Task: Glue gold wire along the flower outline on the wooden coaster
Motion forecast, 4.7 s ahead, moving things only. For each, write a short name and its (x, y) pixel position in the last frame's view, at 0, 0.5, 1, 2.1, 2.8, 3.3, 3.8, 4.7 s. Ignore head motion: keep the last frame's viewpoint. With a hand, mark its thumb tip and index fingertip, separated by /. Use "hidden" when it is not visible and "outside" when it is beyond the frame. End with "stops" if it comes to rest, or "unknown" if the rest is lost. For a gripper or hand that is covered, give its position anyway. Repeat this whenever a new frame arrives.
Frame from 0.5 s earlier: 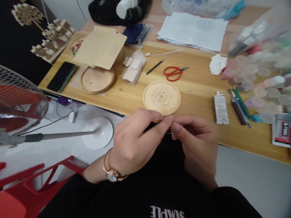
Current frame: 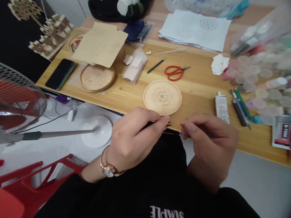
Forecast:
black tweezers: (158, 122) (154, 108) (146, 103) (190, 82) (189, 81) (189, 82) (189, 82) (173, 111)
left hand: (165, 126)/(168, 121) (161, 106)/(165, 105) (146, 98)/(147, 95) (161, 92)/(165, 89) (157, 103)/(164, 100) (157, 102)/(165, 100) (158, 103)/(165, 100) (157, 89)/(165, 87)
right hand: (185, 123)/(183, 128) (226, 168)/(231, 173) (142, 108)/(145, 104) (187, 83)/(187, 84) (189, 80)/(188, 82) (188, 82)/(187, 82) (188, 82)/(187, 82) (170, 109)/(168, 101)

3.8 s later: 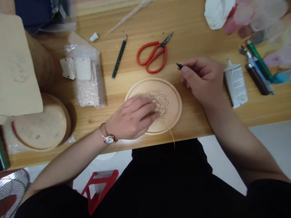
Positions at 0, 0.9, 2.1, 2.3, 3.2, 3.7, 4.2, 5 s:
black tweezers: (182, 68) (177, 122) (199, 89) (196, 88) (196, 89) (196, 88) (197, 88) hidden
left hand: (152, 122)/(160, 115) (142, 106)/(152, 98) (127, 108)/(128, 104) (129, 109)/(126, 107) (127, 112)/(125, 104) unknown
right hand: (181, 69)/(179, 69) (171, 120)/(164, 110) (187, 84)/(181, 84) (185, 86)/(179, 86) stops

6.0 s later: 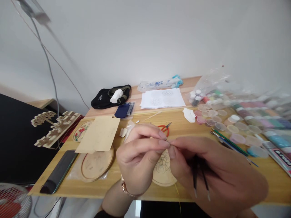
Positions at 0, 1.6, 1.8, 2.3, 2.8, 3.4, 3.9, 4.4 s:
black tweezers: (199, 173) (197, 171) (197, 169) (199, 168) (197, 164) (196, 163) (193, 174) (201, 180)
left hand: (164, 146)/(172, 146) (164, 146)/(174, 143) (166, 146)/(176, 145) (166, 145)/(163, 141) (164, 146)/(163, 138) (164, 147)/(168, 143) (159, 137)/(162, 141) (162, 143)/(165, 136)
right hand: (172, 146)/(169, 147) (172, 149)/(168, 147) (173, 147)/(170, 145) (173, 144)/(165, 143) (170, 144)/(165, 135) (165, 145)/(161, 138) (164, 152)/(155, 143) (167, 152)/(157, 140)

